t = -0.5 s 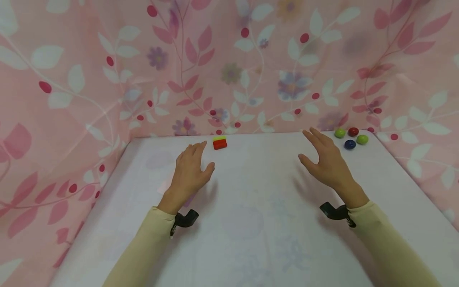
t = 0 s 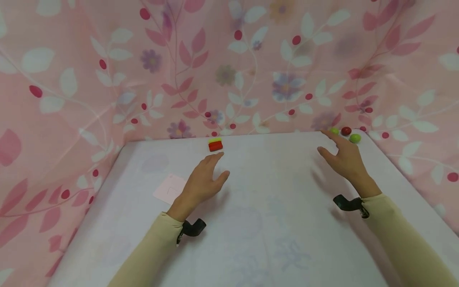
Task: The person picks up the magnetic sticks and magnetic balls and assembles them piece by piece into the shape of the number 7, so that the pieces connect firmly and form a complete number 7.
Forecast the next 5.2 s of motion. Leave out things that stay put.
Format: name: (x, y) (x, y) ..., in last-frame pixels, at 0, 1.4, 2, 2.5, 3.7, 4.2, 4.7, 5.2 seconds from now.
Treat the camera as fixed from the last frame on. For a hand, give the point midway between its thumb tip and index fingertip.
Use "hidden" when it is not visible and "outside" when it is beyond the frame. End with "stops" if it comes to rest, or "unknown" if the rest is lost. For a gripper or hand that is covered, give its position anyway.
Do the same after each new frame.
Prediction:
blue magnetic ball: (343, 144) (343, 144) (343, 144) (343, 144) (343, 142) (333, 143) (315, 148) (304, 153)
left hand: (224, 163) (290, 150) (315, 157) (312, 163) (304, 161) (301, 162) (294, 163) (280, 162)
right hand: (321, 140) (348, 132) (346, 136) (347, 140) (343, 140) (332, 141) (314, 146) (303, 151)

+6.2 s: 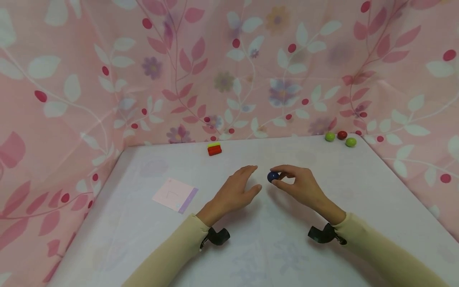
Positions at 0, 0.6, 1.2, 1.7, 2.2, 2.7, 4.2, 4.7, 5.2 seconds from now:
blue magnetic ball: (273, 177) (260, 192) (249, 207) (247, 212) (243, 212) (241, 213) (222, 196) (219, 192) (219, 192)
left hand: (258, 177) (246, 190) (235, 200) (236, 205) (241, 212) (243, 215) (222, 197) (218, 192) (218, 193)
right hand: (271, 177) (259, 193) (248, 208) (245, 213) (244, 213) (243, 216) (244, 183) (241, 168) (229, 152)

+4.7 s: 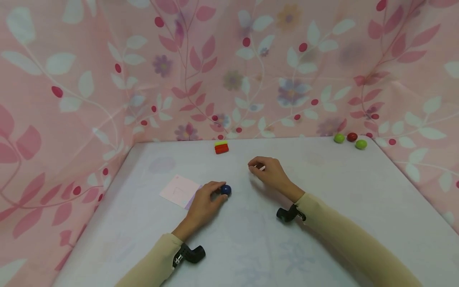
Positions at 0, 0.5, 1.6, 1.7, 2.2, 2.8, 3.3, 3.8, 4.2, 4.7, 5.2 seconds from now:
orange-red magnetic stick: (222, 151) (222, 151) (222, 151) (222, 151) (221, 152) (222, 153) (224, 157) (226, 159) (229, 160) (233, 161) (236, 163)
right hand: (248, 167) (236, 151) (222, 149) (221, 151) (220, 153) (220, 154) (220, 157) (223, 155) (226, 157) (229, 161) (236, 165)

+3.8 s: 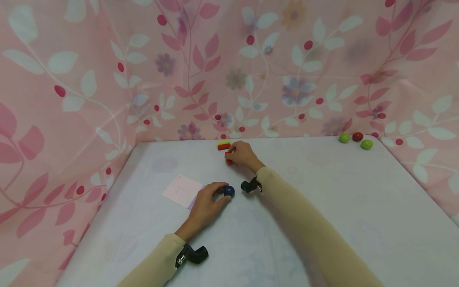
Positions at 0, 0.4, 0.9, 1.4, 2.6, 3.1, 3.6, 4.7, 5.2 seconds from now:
orange-red magnetic stick: (229, 159) (232, 159) (237, 161) (240, 163) (246, 189) (244, 193) stops
right hand: (226, 155) (229, 157) (232, 161) (239, 165) (245, 191) stops

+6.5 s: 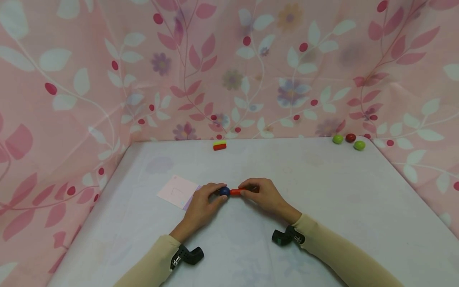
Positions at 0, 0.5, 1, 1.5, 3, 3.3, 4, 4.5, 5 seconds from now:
right hand: (238, 191) (238, 191) (238, 193) (238, 193) (239, 193) (240, 187) (243, 157) (248, 151) (278, 143)

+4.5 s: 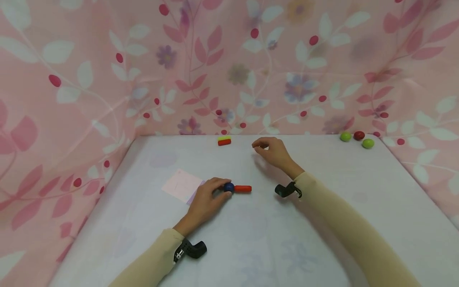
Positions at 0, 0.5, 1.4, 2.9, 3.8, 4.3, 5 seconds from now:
green magnetic ball: (346, 136) (346, 136) (346, 136) (342, 137) (343, 138) (342, 140) (332, 143)
right hand: (253, 147) (284, 140) (320, 143) (337, 136) (343, 139) (342, 140) (330, 143)

